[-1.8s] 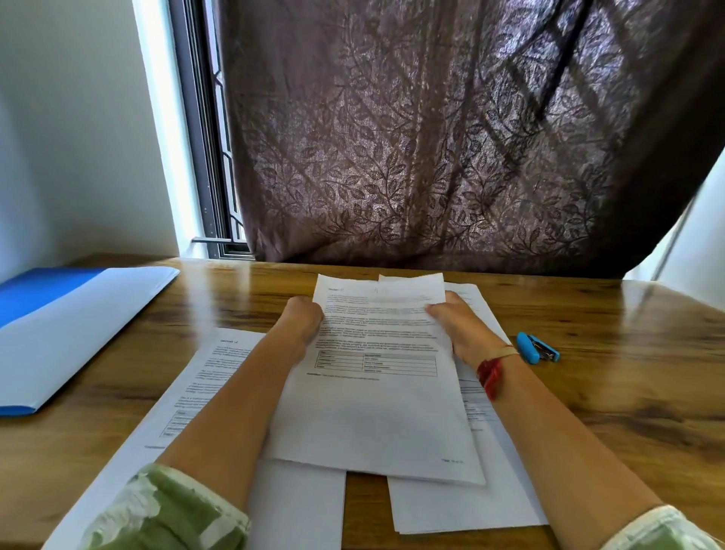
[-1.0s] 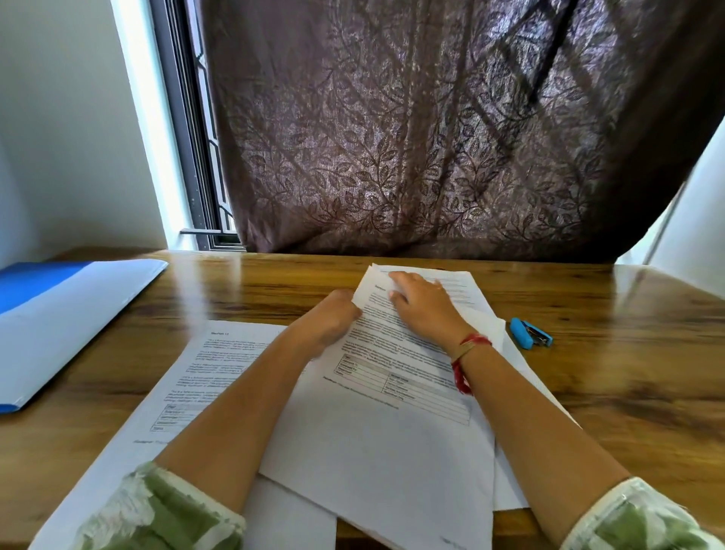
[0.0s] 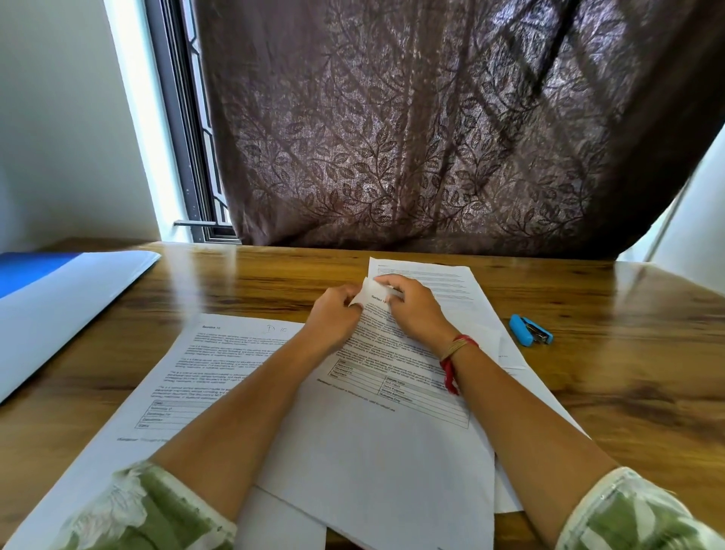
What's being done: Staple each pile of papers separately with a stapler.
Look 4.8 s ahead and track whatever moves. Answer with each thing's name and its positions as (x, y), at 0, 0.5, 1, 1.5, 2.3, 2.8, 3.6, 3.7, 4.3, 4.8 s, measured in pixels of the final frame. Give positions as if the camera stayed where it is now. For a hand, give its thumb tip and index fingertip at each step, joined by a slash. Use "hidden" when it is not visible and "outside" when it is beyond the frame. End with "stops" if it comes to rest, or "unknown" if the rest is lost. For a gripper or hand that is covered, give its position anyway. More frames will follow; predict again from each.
stack of printed white papers: (385, 395) (381, 392) (385, 390) (388, 391) (394, 398) stops
small blue stapler: (528, 330) (528, 330) (528, 330) (528, 330) (527, 338) (423, 251) (404, 266) (405, 261) (390, 268) (382, 270)
left hand: (363, 301)/(371, 286) (348, 295)/(358, 283) (357, 300)/(366, 289) (358, 304)/(367, 289) (356, 303)/(366, 295) (364, 300)/(369, 293) stops
right hand: (389, 294)/(376, 276) (389, 288)/(376, 269) (386, 289)/(380, 275) (385, 293)/(379, 278) (515, 330)/(522, 336) (432, 247)/(416, 252) (397, 268)/(404, 257) (395, 260)/(404, 256) (382, 272)/(393, 262) (374, 258)/(379, 273)

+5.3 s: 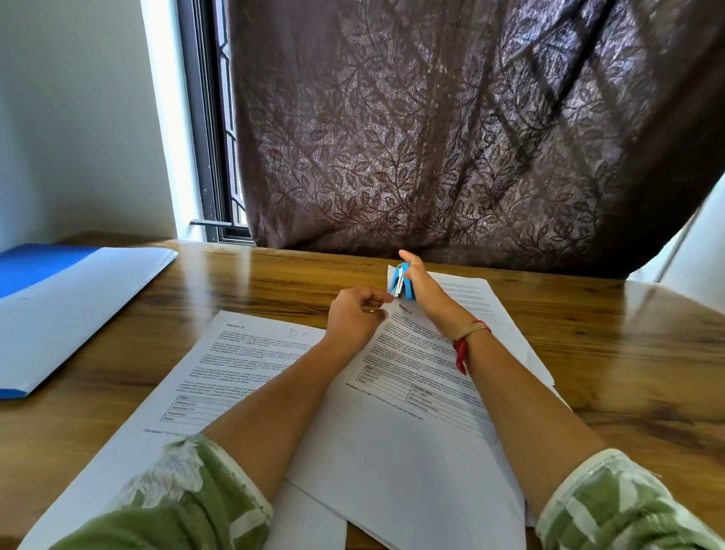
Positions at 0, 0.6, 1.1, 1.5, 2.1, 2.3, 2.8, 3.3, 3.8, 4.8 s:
stack of printed white papers: (415, 403) (415, 402) (414, 400) (414, 402) (411, 404) (409, 401) (413, 409) (412, 406) (410, 404) (403, 356)
small blue stapler: (401, 281) (402, 280) (405, 280) (405, 281) (397, 275) (397, 275) (441, 260) (454, 262) (526, 322) (563, 341)
left hand: (384, 311)/(389, 295) (383, 312)/(386, 293) (383, 312)/(388, 292) (397, 307)/(388, 293) (399, 289)/(394, 290) (402, 295)/(391, 288) (397, 294)/(396, 301) (370, 288)/(366, 290) (363, 293)/(370, 296) (319, 273)/(318, 272)
right hand: (408, 269)/(400, 251) (397, 279)/(392, 290) (399, 277)/(396, 288) (396, 279)/(395, 289) (387, 277)/(383, 285) (388, 275)/(382, 286) (437, 248)/(437, 260) (453, 248)/(447, 261) (514, 320)/(531, 332) (445, 293)/(424, 298)

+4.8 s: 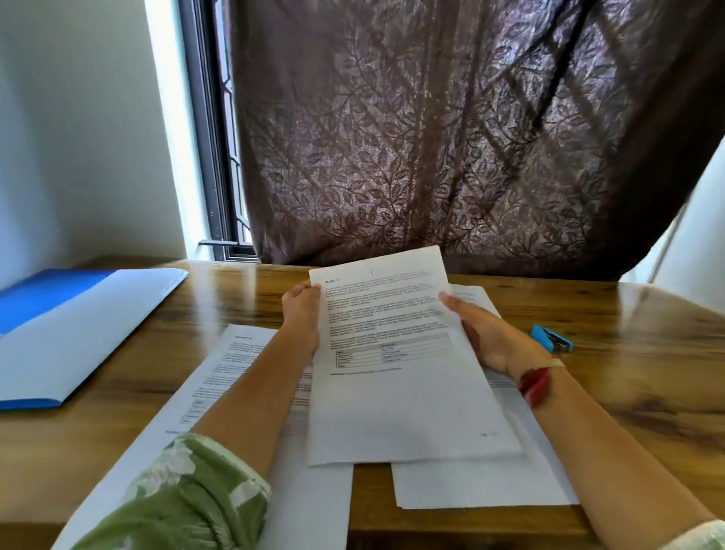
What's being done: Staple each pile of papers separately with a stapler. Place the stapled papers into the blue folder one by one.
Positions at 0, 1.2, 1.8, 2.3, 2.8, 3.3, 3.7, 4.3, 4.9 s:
stack of printed white papers: (394, 354) (371, 366) (364, 361) (332, 353) stops
blue folder with white flap: (66, 320) (66, 320) (66, 320) (66, 320) (66, 320) (66, 320) (43, 332) (49, 334) (28, 344)
left hand: (319, 285)/(319, 284) (297, 350)/(282, 334) (314, 330)/(290, 299) (238, 301)/(240, 286) (180, 290)/(166, 275) (89, 321)/(31, 320) (71, 304)/(21, 312) (71, 313)/(53, 318) (91, 237)/(106, 276)
right hand: (436, 298)/(418, 305) (402, 331)/(412, 301) (386, 332)/(399, 298) (264, 333)/(281, 316) (205, 364)/(212, 343) (204, 364)/(209, 345) (203, 366)/(210, 345) (192, 365)/(209, 344) (192, 361)/(207, 344)

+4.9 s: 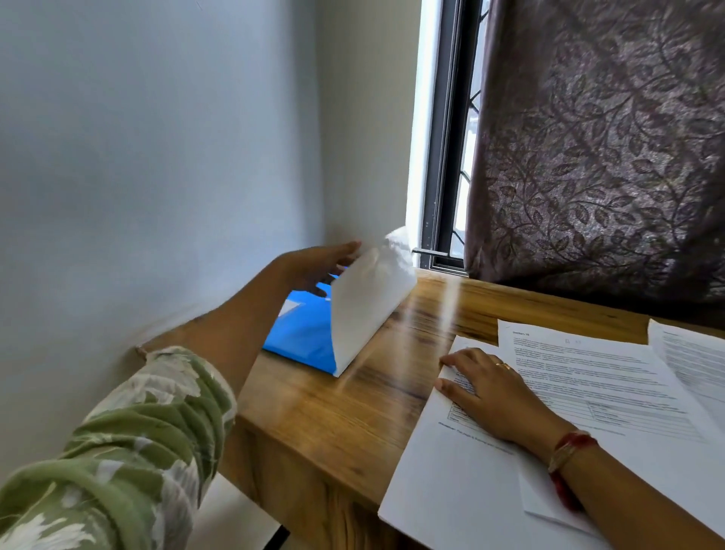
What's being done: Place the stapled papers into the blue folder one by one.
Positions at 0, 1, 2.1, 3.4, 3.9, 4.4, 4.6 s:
stack of printed white papers: (606, 411) (606, 411) (664, 422) (505, 358) (486, 341) (454, 337) (463, 337)
blue folder with white flap: (312, 318) (309, 311) (309, 311) (309, 311) (309, 311) (299, 310) (298, 310)
left hand: (365, 242)/(365, 275) (474, 348)/(480, 334) (484, 345)/(488, 348) (441, 303)/(438, 307) (376, 310)/(359, 288) (354, 309)/(346, 302) (345, 295)/(338, 295)
right hand: (447, 377)/(436, 355) (544, 328)/(543, 332) outside (556, 349)/(543, 346) (530, 351)/(522, 340) (500, 329)/(484, 317) (510, 329)/(491, 318)

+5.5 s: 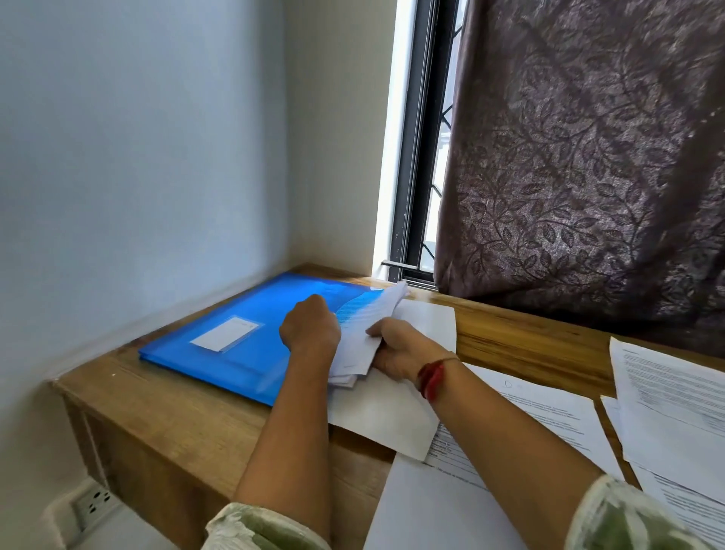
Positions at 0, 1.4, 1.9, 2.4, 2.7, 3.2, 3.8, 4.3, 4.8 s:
stack of printed white papers: (353, 331) (281, 333) hidden hidden hidden hidden hidden hidden hidden
stack of printed white papers: (677, 406) (677, 406) (677, 406) (677, 406) (677, 406) (683, 411) (623, 298) (569, 206) (453, 369)
left hand: (326, 309)/(316, 308) (332, 324)/(324, 316) (489, 340)/(470, 324) (573, 422)/(562, 388) (612, 352)/(589, 346) (633, 349)/(622, 365) (585, 255)/(593, 256) (491, 201)/(507, 187) (378, 314)/(380, 331)
right hand: (371, 336)/(360, 323) (389, 326)/(385, 321) (569, 366)/(574, 366) (617, 407)/(651, 397) (614, 407)/(648, 398) (614, 401)/(636, 392) outside (692, 217)/(668, 200) (513, 375)/(502, 381)

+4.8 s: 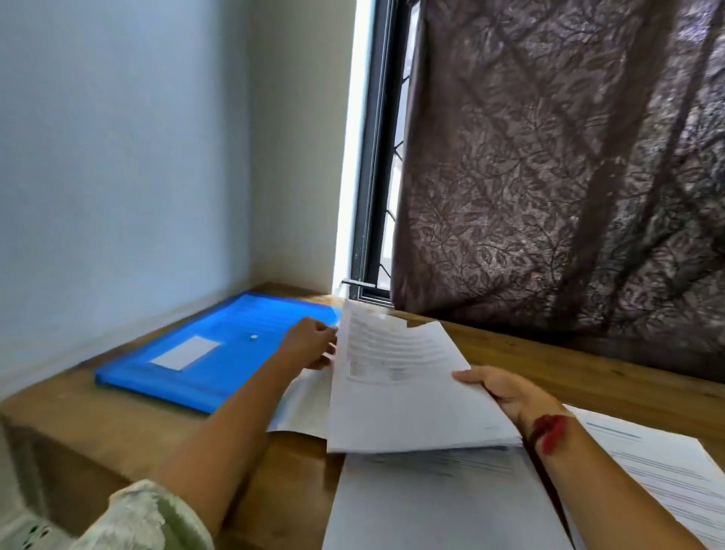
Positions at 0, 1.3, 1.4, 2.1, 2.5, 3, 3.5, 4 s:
stack of printed white papers: (406, 380) (391, 373) (391, 362) (372, 355) (357, 351) (321, 333) (269, 355) (253, 357)
blue folder with white flap: (227, 349) (237, 356) (237, 353) (232, 361) (237, 363) (244, 360) (245, 363) (250, 367)
left hand: (333, 329)/(334, 346) (286, 322)/(275, 343) (289, 323)/(274, 342) (297, 331)/(281, 344) (292, 338)/(278, 344) (310, 331)/(298, 332) (307, 328)/(296, 337) (313, 338)/(300, 345)
right hand: (452, 381)/(444, 387) (424, 364)/(407, 352) (420, 360)/(407, 348) (405, 346)/(396, 337) (397, 349)/(392, 347) (314, 348)/(301, 339) (323, 349)/(338, 328) (314, 358)/(311, 353)

